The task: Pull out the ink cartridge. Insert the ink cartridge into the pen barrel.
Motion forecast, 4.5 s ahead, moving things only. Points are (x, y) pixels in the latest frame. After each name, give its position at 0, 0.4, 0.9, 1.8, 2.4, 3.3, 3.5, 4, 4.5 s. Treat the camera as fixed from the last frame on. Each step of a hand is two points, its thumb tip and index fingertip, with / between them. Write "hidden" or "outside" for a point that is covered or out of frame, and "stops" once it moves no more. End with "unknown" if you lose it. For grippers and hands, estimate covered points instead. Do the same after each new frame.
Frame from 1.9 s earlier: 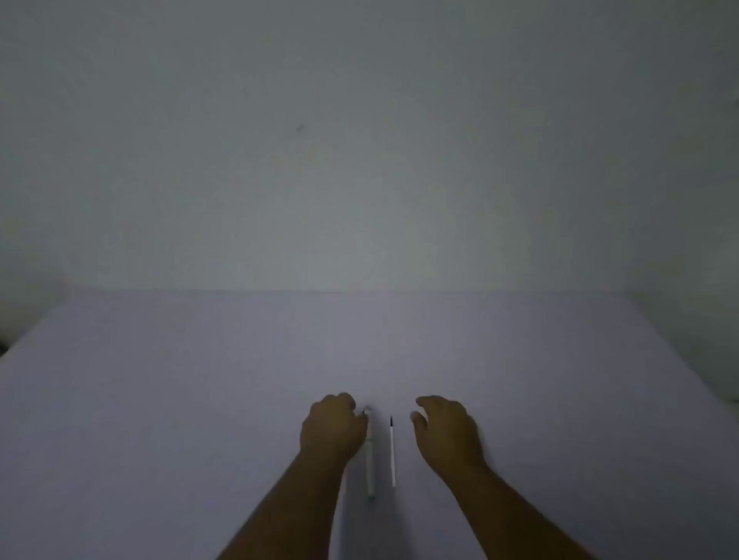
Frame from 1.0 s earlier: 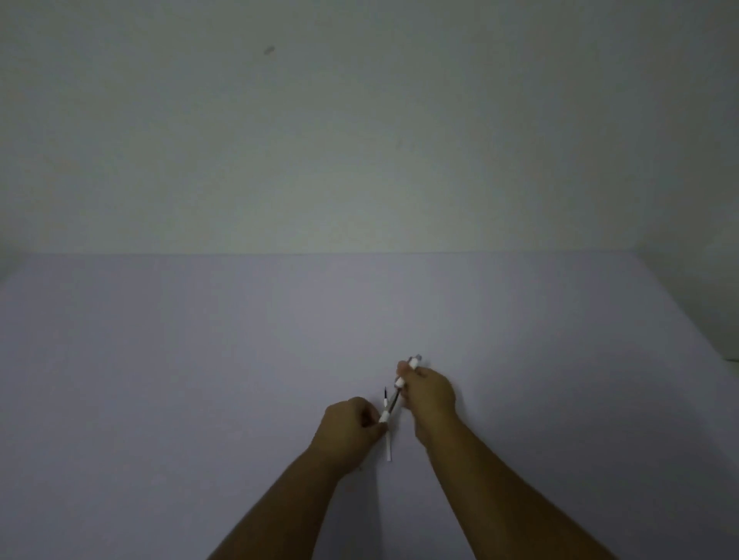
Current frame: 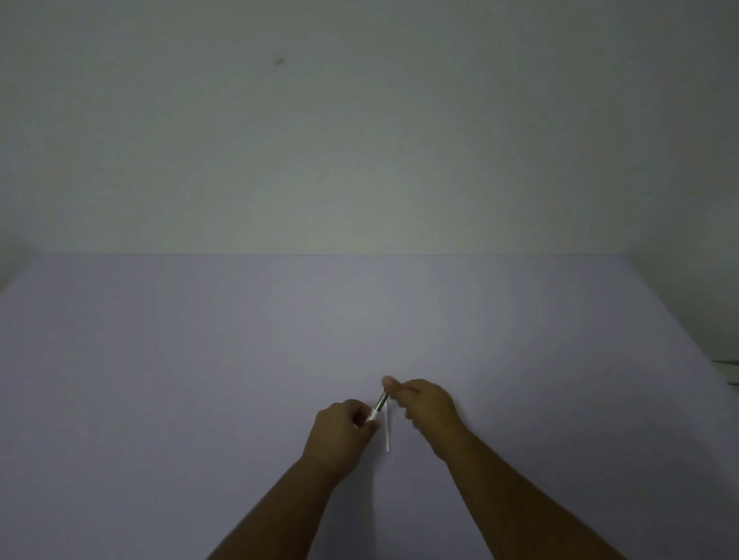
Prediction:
white pen barrel: (369, 420) (376, 411) (375, 414) (375, 405) (375, 407) (376, 409) (371, 406) (362, 412) (361, 418)
clear ink cartridge with dark ink: hidden hidden hidden hidden hidden (392, 411) (385, 400) (429, 403) (430, 408)
silver pen tip section: (380, 403) (388, 396) (391, 397) (391, 387) (393, 388) (405, 364) (408, 385) hidden hidden
left hand: (373, 414)/(370, 414) (376, 402)/(377, 405) (377, 403)/(377, 405) (374, 397)/(374, 397) (374, 398)/(373, 397) (377, 404)/(385, 395) (370, 402)/(380, 395) (362, 409)/(362, 403) (363, 420)/(360, 411)
right hand: (383, 380)/(395, 403) (383, 388)/(378, 391) (384, 391)/(383, 394) (384, 384)/(381, 381) (386, 386)/(388, 371) (403, 353)/(410, 336) (402, 365)/(400, 367) (425, 378)/(429, 393) (422, 391)/(431, 401)

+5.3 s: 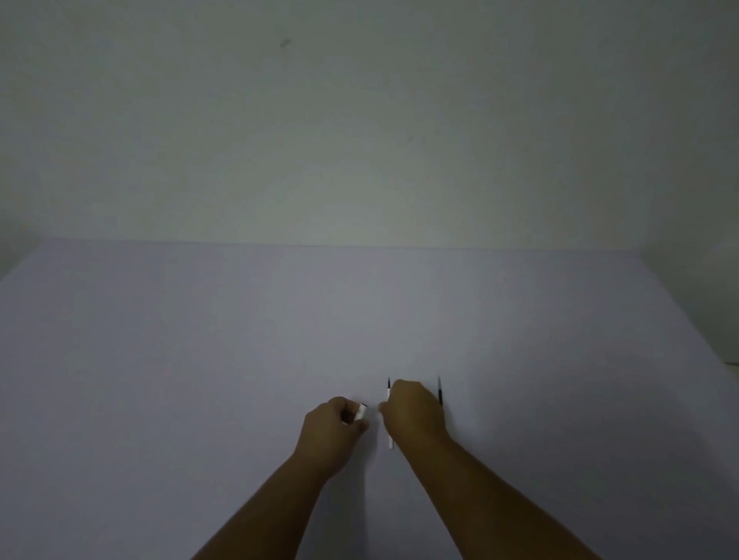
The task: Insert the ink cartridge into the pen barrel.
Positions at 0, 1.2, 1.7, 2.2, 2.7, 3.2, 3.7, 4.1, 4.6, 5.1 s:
white pen barrel: (360, 413) (380, 419) (385, 414) (387, 422) (389, 420) (392, 418) (387, 417) (392, 421) (394, 423) (400, 424)
white ink cartridge with black tip: (389, 412) (404, 388) (400, 397) (400, 409) hidden hidden hidden hidden hidden hidden
silver pen tip section: hidden hidden hidden (434, 373) (405, 402) (407, 403) (403, 402) (409, 406) (410, 408) (415, 410)
left hand: (364, 412)/(356, 406) (385, 421)/(381, 419) (392, 417)/(388, 415) (392, 424)/(400, 405) (392, 424)/(390, 412) (397, 421)/(395, 413) (393, 420)/(389, 412) (397, 424)/(393, 419) (400, 428)/(394, 421) (406, 429)/(402, 425)
right hand: (388, 401)/(392, 400) (402, 385)/(401, 399) (393, 397)/(397, 408) (435, 358)/(431, 361) (400, 390)/(399, 390) (400, 383)/(410, 403) (399, 392)/(397, 394) (398, 392)/(407, 407) (403, 393)/(404, 399) (407, 396)/(410, 405)

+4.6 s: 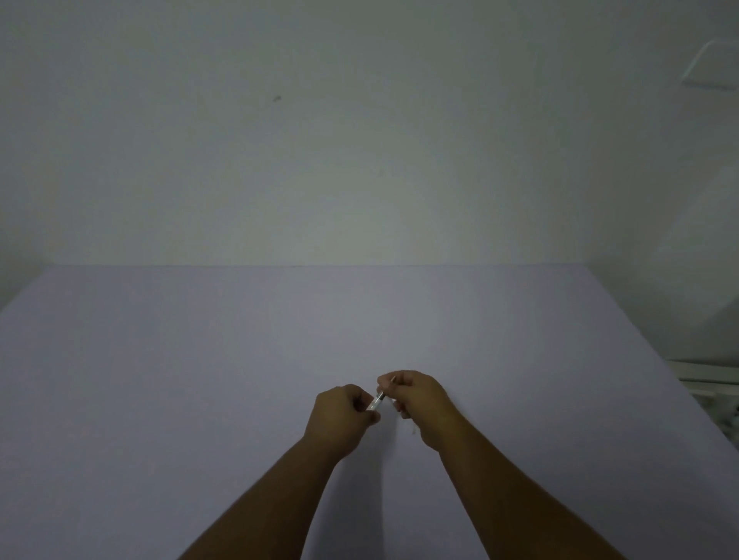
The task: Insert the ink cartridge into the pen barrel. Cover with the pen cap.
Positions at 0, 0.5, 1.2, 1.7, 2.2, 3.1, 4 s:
white pen cap with clip: (395, 399) (395, 399) (395, 399) (395, 399) (383, 356) (377, 377) (378, 384)
silver pen tip section: (385, 391) (388, 392) (389, 387) (367, 379) (364, 383) hidden hidden
right hand: (378, 379)/(379, 384) (382, 381)/(384, 388) (383, 383)/(384, 385) (397, 380)/(400, 385) (381, 350)/(377, 360) (382, 370)/(380, 375) (400, 409)/(400, 416)

